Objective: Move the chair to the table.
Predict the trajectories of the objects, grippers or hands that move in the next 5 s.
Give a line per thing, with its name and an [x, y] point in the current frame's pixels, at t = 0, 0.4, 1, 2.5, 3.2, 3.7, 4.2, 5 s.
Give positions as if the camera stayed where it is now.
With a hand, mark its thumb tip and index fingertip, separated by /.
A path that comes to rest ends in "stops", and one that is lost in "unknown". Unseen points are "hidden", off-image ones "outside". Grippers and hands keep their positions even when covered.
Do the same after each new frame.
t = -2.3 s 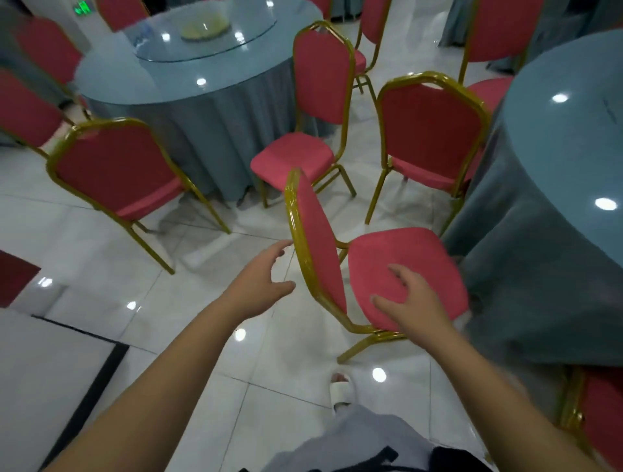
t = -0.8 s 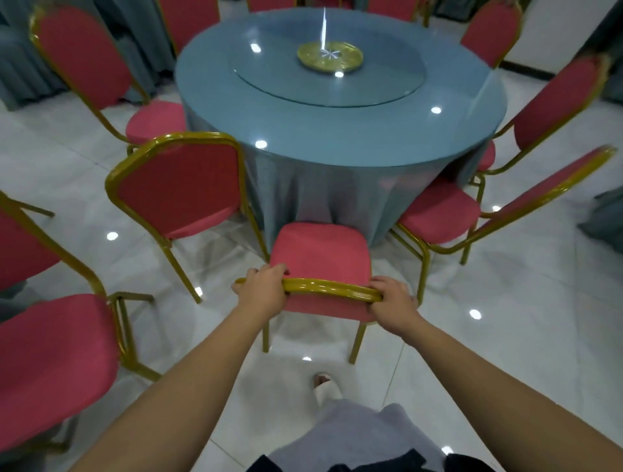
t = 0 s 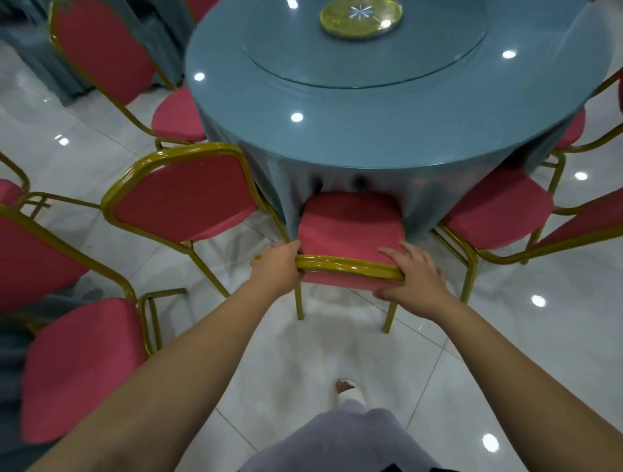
red chair with gold frame: [350, 248] [296, 241] stops
red chair with gold frame: [185, 200] [185, 200] [198, 196] [204, 187] [207, 186] [205, 194] [178, 208] [194, 214]
left hand: [302, 270]/[301, 261] [226, 295]/[213, 265] [95, 238]/[70, 200] [147, 125]/[161, 124] [75, 137]/[117, 141] [88, 176]/[122, 149] [14, 177]/[41, 171] [40, 157]/[48, 158]
right hand: [371, 291]/[379, 246] [281, 269]/[277, 240] [124, 235]/[131, 206] [141, 110]/[166, 108] [140, 114]/[165, 116] [128, 123]/[154, 119] [35, 160]/[60, 164] [53, 160]/[75, 165]

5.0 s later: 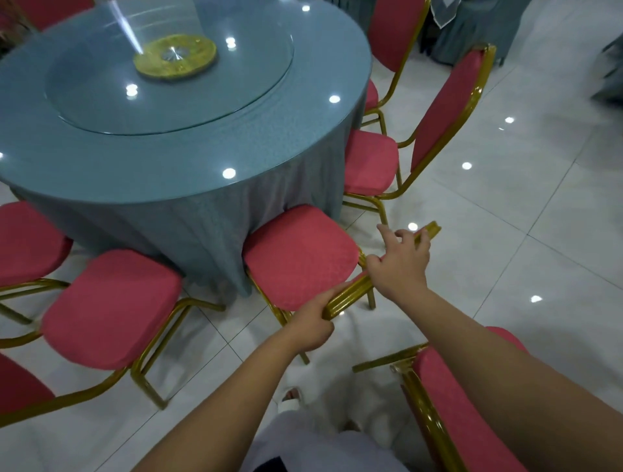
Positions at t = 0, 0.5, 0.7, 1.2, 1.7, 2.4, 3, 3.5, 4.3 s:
red chair with gold frame: [326, 268] [321, 244] [318, 242] [322, 246] [306, 249] stops
red chair with gold frame: [97, 326] [97, 326] [97, 326] [97, 326] [97, 326] [97, 326] [58, 323] [77, 335] [109, 303]
left hand: [326, 324]/[351, 282] [327, 271]/[345, 233] [326, 274]/[347, 235] [327, 298]/[327, 256] [226, 381]/[224, 337] outside outside outside outside
right hand: [371, 254]/[380, 229] [366, 203]/[377, 191] [366, 206]/[376, 192] [369, 222]/[377, 209] [281, 308]/[292, 274] outside outside outside outside/[3, 364]

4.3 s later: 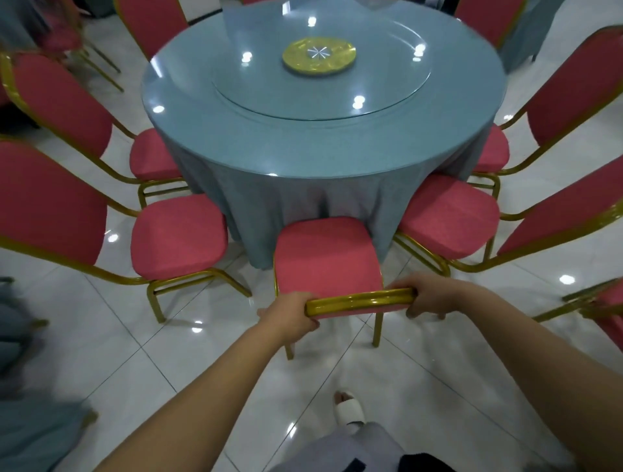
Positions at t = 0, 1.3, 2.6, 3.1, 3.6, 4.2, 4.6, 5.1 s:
red chair with gold frame: [333, 272] [275, 264] stops
red chair with gold frame: [141, 229] [141, 229] [120, 238] [127, 237] [142, 214] [133, 216] stops
left hand: [319, 321]/[322, 311] outside outside outside [9, 189]/[1, 189] outside/[30, 169] [33, 282]/[57, 272] [86, 411]/[128, 410]
right hand: [405, 316]/[386, 298] outside outside outside/[4, 236] [57, 227]/[61, 215] [30, 222]/[64, 210] [19, 318]/[43, 329] outside

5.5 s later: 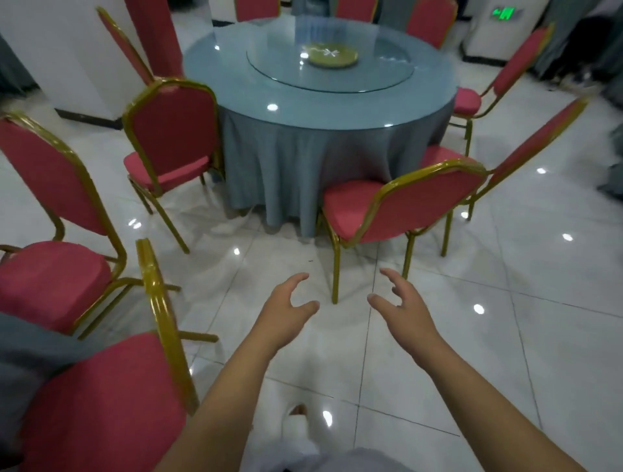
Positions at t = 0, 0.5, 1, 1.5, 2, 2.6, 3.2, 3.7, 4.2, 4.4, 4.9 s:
red chair with gold frame: [170, 141] [170, 141] [170, 141] [170, 141] [170, 141] [169, 138] [177, 124] [175, 123] [181, 134] [179, 137] [161, 157]
left hand: [316, 300]/[308, 272] [371, 226]/[365, 204] [316, 171]/[304, 159] [214, 140]/[195, 134] [161, 114]/[131, 99] [139, 112]/[148, 105] [123, 89]/[132, 87] [101, 74]/[114, 72] [96, 76]/[120, 75] [95, 77]/[120, 77] [61, 73]/[69, 75]
right hand: [369, 294]/[379, 266] [428, 216]/[440, 201] [350, 149]/[344, 136] [260, 119]/[254, 105] [194, 96]/[188, 86] [173, 87]/[173, 92] [156, 72]/[160, 76] [135, 77]/[141, 76] [141, 80]/[143, 77] [136, 76]/[141, 73] [54, 92]/[62, 88]

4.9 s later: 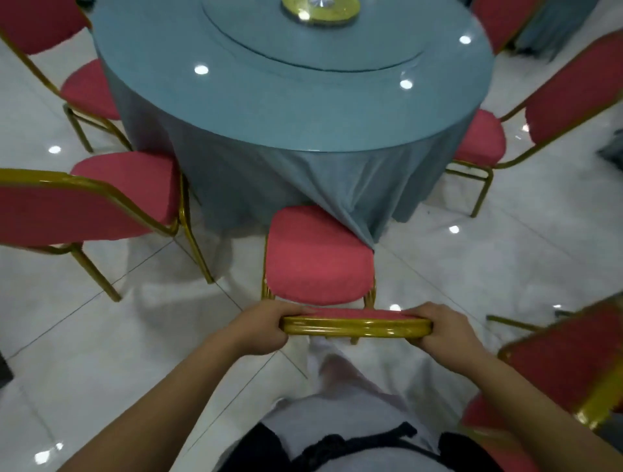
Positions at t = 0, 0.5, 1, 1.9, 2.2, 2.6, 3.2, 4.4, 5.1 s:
red chair with gold frame: [329, 277] [354, 322] [376, 284] [313, 241] stops
red chair with gold frame: [97, 200] [97, 200] [97, 200] [97, 200] [97, 200] [97, 200] [77, 195] [104, 261] [152, 224]
left hand: [284, 329]/[319, 309] [289, 389]/[338, 372] [384, 351]/[411, 332] [393, 322]/[402, 261] [281, 296]/[243, 250] [53, 344]/outside outside outside outside
right hand: [406, 337]/[393, 321] [432, 439]/[416, 404] [509, 332]/[484, 316] [452, 274]/[428, 234] [321, 276]/[309, 244] [106, 303]/[109, 261] [5, 195]/[9, 189] outside outside

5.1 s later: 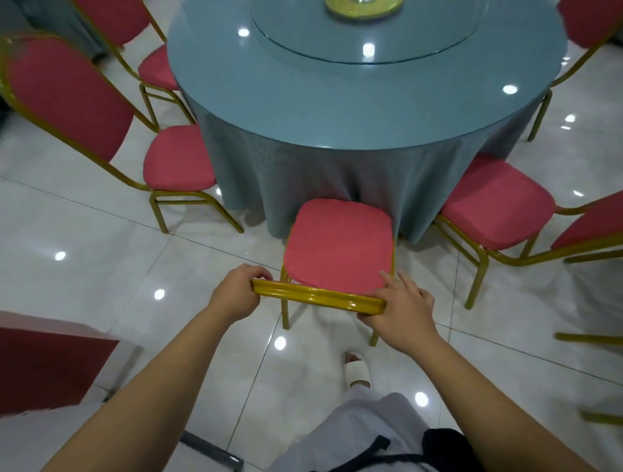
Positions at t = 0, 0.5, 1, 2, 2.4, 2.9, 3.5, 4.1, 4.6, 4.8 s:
red chair with gold frame: [141, 141] [141, 141] [141, 141] [141, 141] [141, 141] [140, 131] [111, 155] [123, 167] [164, 158] [166, 160]
left hand: [258, 290]/[272, 280] [261, 291]/[277, 273] [192, 233]/[193, 215] outside outside [38, 58]/[52, 37] outside outside [47, 93]/[48, 92] [51, 95]/[51, 93]
right hand: [354, 308]/[356, 296] [347, 298]/[338, 273] [221, 227]/[238, 210] [11, 89]/[26, 81] outside/[22, 62] [7, 79]/[30, 66] outside outside [37, 118]/[46, 120] [39, 120]/[44, 118]

